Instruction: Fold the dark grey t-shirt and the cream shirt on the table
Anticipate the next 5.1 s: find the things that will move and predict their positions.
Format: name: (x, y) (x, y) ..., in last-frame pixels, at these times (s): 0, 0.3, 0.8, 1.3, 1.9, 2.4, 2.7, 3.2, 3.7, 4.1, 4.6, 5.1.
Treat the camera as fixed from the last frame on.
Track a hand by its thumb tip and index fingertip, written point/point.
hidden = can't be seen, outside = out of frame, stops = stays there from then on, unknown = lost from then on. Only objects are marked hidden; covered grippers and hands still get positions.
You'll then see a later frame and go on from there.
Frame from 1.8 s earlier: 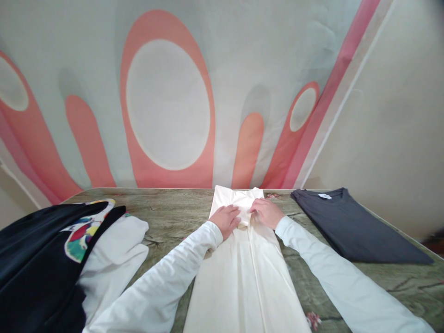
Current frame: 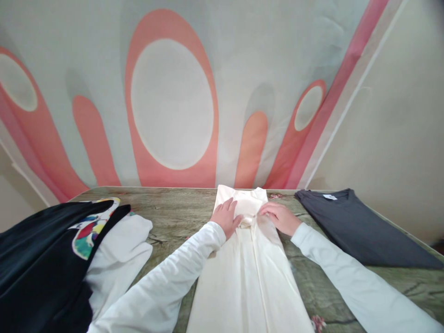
cream shirt: (246, 254) (247, 256) (247, 258) (247, 256) (248, 256) (249, 260) (250, 264) (249, 266) stops
left hand: (243, 217)/(239, 205) (252, 231)/(253, 219) (252, 227)/(251, 226) (251, 221)/(255, 214) (252, 232)/(253, 213) (235, 245)/(233, 221) (224, 242)/(223, 222) (207, 256)/(217, 236) (216, 255)/(220, 252) (216, 254)/(216, 252) (215, 253)/(214, 254) (209, 253)/(221, 244)
right hand: (273, 216)/(261, 218) (267, 217)/(253, 215) (266, 217)/(253, 215) (257, 220)/(250, 209) (261, 215)/(255, 205) (252, 235)/(239, 223) (254, 233)/(242, 225) (252, 242)/(239, 229) (247, 243)/(239, 235) (244, 242)/(237, 230) (245, 242)/(237, 233) (247, 263)/(233, 244)

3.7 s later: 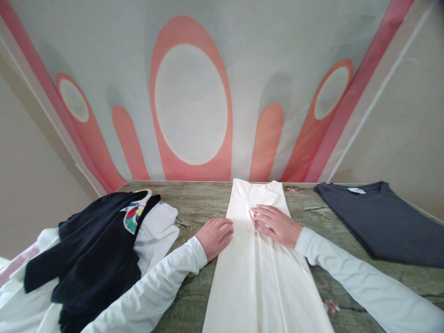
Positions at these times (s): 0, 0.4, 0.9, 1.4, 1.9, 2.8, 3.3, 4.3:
cream shirt: (262, 250) (261, 250) (261, 250) (261, 251) (261, 250) (268, 257) (275, 267) (270, 270)
left hand: (232, 238)/(235, 236) (231, 237)/(231, 236) (231, 236)/(230, 237) (225, 236)/(236, 229) (227, 236)/(234, 229) (231, 227)/(235, 215) outside outside
right hand: (260, 230)/(253, 222) (257, 228)/(251, 218) (259, 228)/(251, 220) (260, 246)/(247, 229) (280, 219)/(275, 206) (276, 217)/(273, 209) (295, 273)/(284, 244) unknown

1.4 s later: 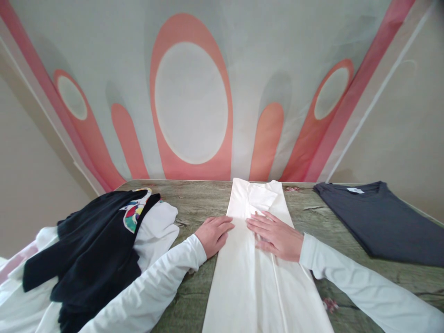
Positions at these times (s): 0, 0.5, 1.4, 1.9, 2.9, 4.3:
cream shirt: (261, 249) (260, 248) (267, 256) (274, 265) (270, 268) (258, 263)
left hand: (225, 235)/(236, 228) (227, 235)/(234, 228) (231, 225)/(235, 214) outside outside (170, 244)/(173, 243)
right hand: (259, 244)/(247, 228) (279, 218)/(275, 205) (275, 216)/(273, 208) (294, 270)/(283, 243) unknown

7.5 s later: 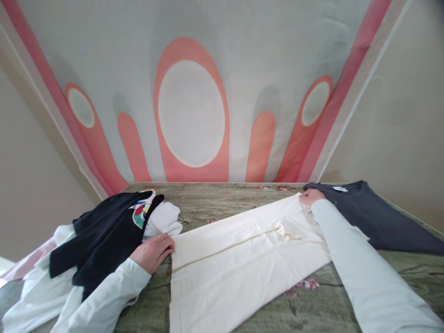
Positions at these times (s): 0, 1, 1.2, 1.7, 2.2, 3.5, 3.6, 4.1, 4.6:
cream shirt: (251, 252) (253, 255) (252, 253) (249, 255) (259, 245) (260, 255) (260, 255) (275, 246) (276, 246)
left hand: (174, 247)/(172, 253) (175, 256)/(185, 239) (186, 262)/(197, 243) (194, 292)/(199, 259) (216, 318)/(230, 289) (234, 265)/(237, 242) (237, 251)/(239, 231) (256, 227)/(248, 211) (265, 230)/(263, 216)
right hand: (301, 198)/(304, 200) (308, 193)/(307, 191) (298, 198)/(298, 192) (280, 207)/(283, 197) (256, 189)/(256, 180) (283, 232)/(278, 217) (279, 223)/(277, 209) (275, 200)/(271, 192) (295, 244)/(299, 245)

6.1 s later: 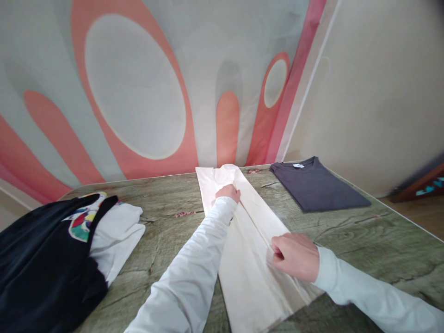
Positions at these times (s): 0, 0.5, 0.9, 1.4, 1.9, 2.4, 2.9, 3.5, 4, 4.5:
left hand: (239, 191)/(235, 194) (240, 191)/(234, 193) (238, 190)/(234, 192) (243, 191)/(240, 186) (256, 201)/(259, 193) (258, 203)/(259, 193) (259, 204)/(260, 194) (293, 258)/(285, 229) (227, 198)/(231, 196) (207, 193)/(207, 188)
right hand: (281, 254)/(282, 257) (282, 251)/(283, 256) (278, 254)/(280, 258) (271, 252)/(277, 260) (270, 212)/(260, 205) (307, 248)/(284, 241) (359, 302)/(336, 300) (252, 197)/(243, 193) (250, 199)/(244, 197) (241, 206)/(236, 196)

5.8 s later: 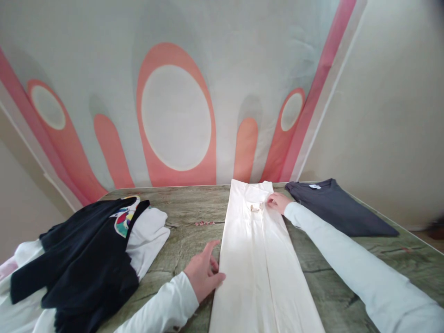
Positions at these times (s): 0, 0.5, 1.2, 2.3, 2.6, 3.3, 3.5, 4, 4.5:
cream shirt: (257, 246) (233, 251) (237, 256) (236, 254) stops
left hand: (222, 278)/(221, 246) (176, 247)/(184, 238) (161, 262)/(162, 263) (159, 264)/(159, 268) (159, 262)/(158, 266) (157, 258)/(155, 264) (157, 258)/(154, 265) (205, 234)/(204, 237) (214, 224)/(212, 227)
right hand: (268, 202)/(266, 198) (284, 226)/(285, 228) (270, 191)/(272, 193) (266, 189)/(268, 191) (267, 188)/(268, 190) (268, 186)/(268, 187) (268, 186)/(268, 187) (266, 187)/(267, 190) (267, 188)/(267, 191)

